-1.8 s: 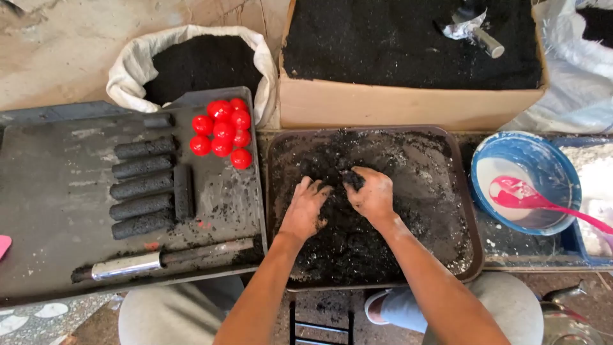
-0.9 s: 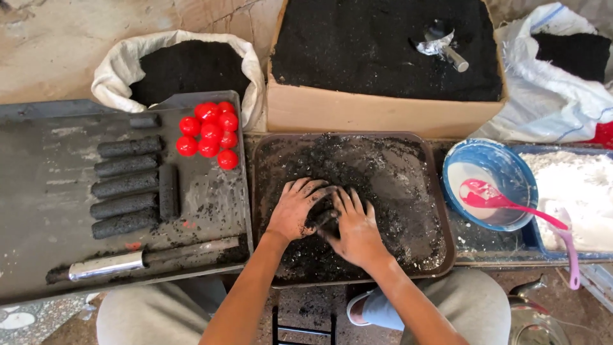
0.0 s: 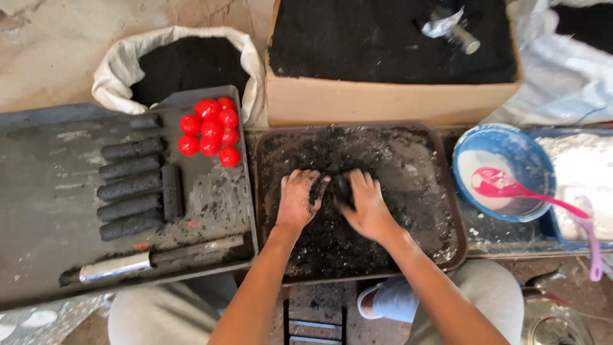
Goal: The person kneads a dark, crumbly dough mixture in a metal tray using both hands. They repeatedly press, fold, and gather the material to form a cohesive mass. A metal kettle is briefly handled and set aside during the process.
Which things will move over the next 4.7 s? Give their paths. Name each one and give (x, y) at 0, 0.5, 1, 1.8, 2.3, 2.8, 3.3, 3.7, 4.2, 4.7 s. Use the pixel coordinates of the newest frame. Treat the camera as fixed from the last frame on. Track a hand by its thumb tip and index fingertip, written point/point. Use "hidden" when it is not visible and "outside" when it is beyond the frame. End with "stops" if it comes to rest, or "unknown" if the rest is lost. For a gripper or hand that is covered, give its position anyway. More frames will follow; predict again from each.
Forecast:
left hand: (326, 181)/(320, 188) (305, 261)/(329, 191) (310, 217)/(320, 179) (313, 210)/(316, 161) (320, 202)/(317, 162) (319, 199)/(308, 161) (319, 197)/(305, 161) (316, 202)/(307, 171) (317, 202)/(295, 156) (311, 211)/(315, 175)
right hand: (337, 201)/(343, 179) (341, 257)/(350, 188) (344, 214)/(344, 183) (347, 183)/(343, 151) (333, 167)/(331, 152) (358, 186)/(375, 167) (326, 175)/(322, 160) (344, 185)/(339, 177) (314, 173)/(309, 158) (346, 218)/(353, 169)

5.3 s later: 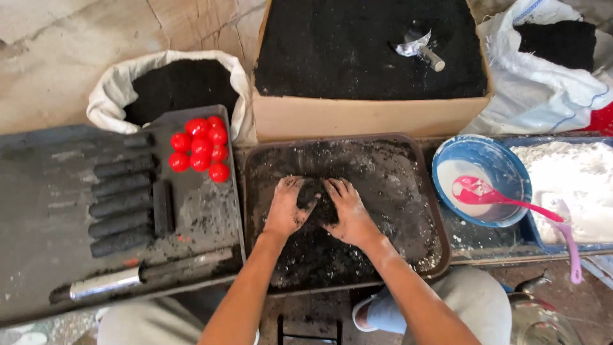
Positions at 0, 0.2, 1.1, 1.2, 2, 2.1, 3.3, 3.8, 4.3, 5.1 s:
dark crumbly charcoal dough: (316, 218) (318, 219) (318, 221) (320, 224) (316, 223) (315, 221) (330, 219) (315, 218) (317, 221) (325, 229)
left hand: (312, 204)/(307, 181) (308, 198)/(308, 184) (299, 221)/(306, 181) (295, 242)/(310, 193) (304, 227)/(304, 190) (303, 225)/(304, 189) (315, 198)/(286, 163) (307, 199)/(308, 175) (308, 207)/(311, 189) (328, 221)/(319, 194)
right hand: (321, 225)/(322, 181) (324, 221)/(326, 191) (336, 222)/(327, 183) (338, 234)/(325, 187) (328, 213)/(323, 190) (327, 212)/(323, 191) (352, 183)/(373, 161) (318, 182)/(326, 169) (327, 173)/(325, 189) (335, 202)/(336, 188)

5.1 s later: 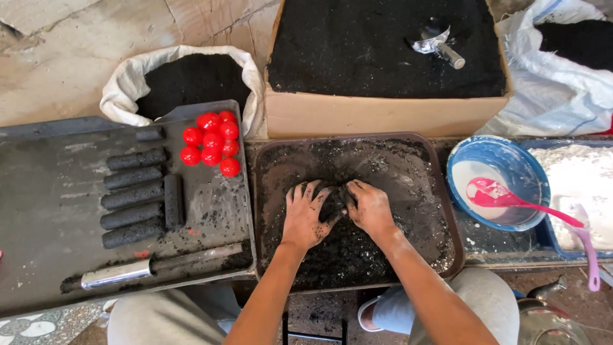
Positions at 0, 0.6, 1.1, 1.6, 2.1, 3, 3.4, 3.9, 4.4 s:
dark crumbly charcoal dough: (335, 226) (334, 229) (330, 229) (332, 223) (330, 224) (333, 224) (339, 233) (330, 220) (323, 219)
left hand: (339, 218)/(330, 190) (333, 206)/(331, 198) (325, 201)/(327, 198) (327, 198)/(321, 186) (322, 213)/(318, 188) (318, 223)/(317, 184) (319, 293)/(323, 213) (326, 252)/(330, 180) (309, 218)/(310, 180)
right hand: (346, 199)/(347, 185) (333, 204)/(333, 187) (339, 214)/(335, 204) (334, 235)/(338, 185) (336, 216)/(338, 187) (347, 224)/(352, 185) (353, 283)/(360, 207) (342, 238)/(325, 175) (335, 214)/(328, 177)

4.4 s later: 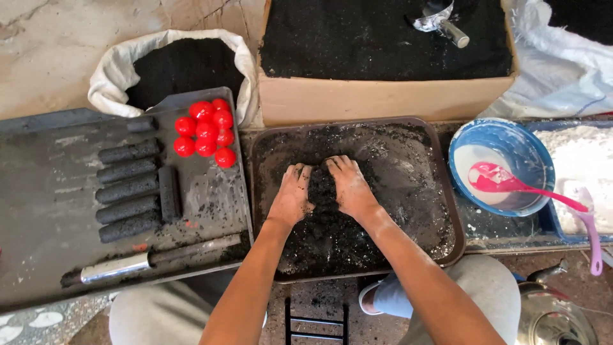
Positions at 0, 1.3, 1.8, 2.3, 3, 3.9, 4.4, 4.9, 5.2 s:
dark crumbly charcoal dough: (324, 209) (325, 213) (332, 209) (329, 205) (326, 203) (342, 212) (338, 209) (335, 213) (333, 212)
left hand: (310, 208)/(310, 169) (302, 209)/(315, 186) (310, 201)/(321, 170) (330, 197)/(310, 149) (318, 177)/(317, 168) (335, 204)/(326, 169) (327, 200)/(324, 170) (320, 194)/(314, 180) (323, 196)/(313, 172)
right hand: (336, 204)/(329, 166) (340, 210)/(353, 173) (338, 207)/(354, 175) (337, 200)/(350, 161) (330, 165)/(333, 158) (371, 244)/(362, 226) (353, 219)/(349, 208) (347, 182)/(342, 169) (329, 220)/(338, 164)

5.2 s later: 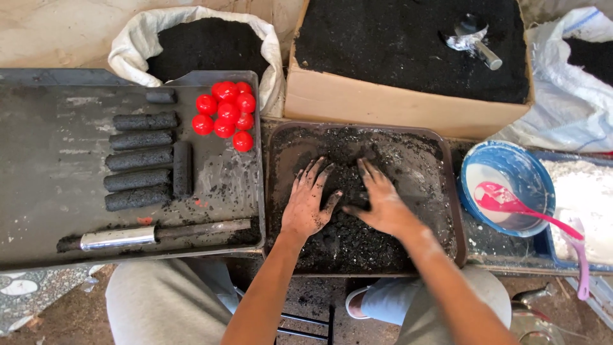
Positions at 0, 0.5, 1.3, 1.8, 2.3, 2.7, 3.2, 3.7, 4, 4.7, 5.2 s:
dark crumbly charcoal dough: (349, 209) (339, 203) (339, 208) (334, 203) (344, 206) (358, 202) (352, 198) (348, 204) stops
left hand: (342, 192)/(333, 167) (344, 202)/(332, 172) (333, 189)/(324, 181) (336, 193)/(326, 165) (334, 186)/(326, 183) (328, 171)/(315, 141) (338, 146)/(317, 126) (358, 150)/(351, 128) (352, 151)/(345, 130) (355, 152)/(346, 138) (359, 148)/(344, 137)
right hand: (344, 216)/(359, 162) (344, 198)/(347, 172) (335, 224)/(325, 172) (334, 193)/(332, 172) (345, 210)/(348, 183) (389, 173)/(396, 158) (373, 145)/(387, 133) (352, 154)/(363, 133) (363, 142)/(372, 125) (354, 156)/(361, 137) (354, 158)/(356, 137)

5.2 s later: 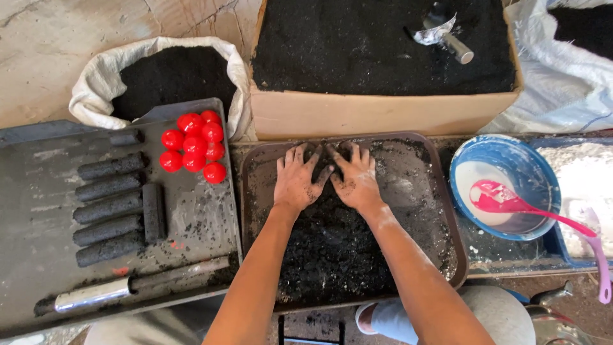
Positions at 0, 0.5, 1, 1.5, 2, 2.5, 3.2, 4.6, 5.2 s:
left hand: (331, 168)/(317, 157) (329, 171)/(321, 148) (327, 170)/(311, 156) (328, 173)/(316, 154) (327, 177)/(318, 153) (332, 170)/(318, 151) (322, 178)/(319, 155) (320, 206)/(308, 178) (312, 204)/(308, 184)
right hand: (330, 177)/(331, 154) (331, 176)/(332, 162) (337, 159)/(348, 141) (340, 167)/(347, 150) (339, 169)/(343, 151) (341, 170)/(350, 149) (333, 171)/(344, 151) (322, 193)/(323, 173) (321, 252)/(336, 188)

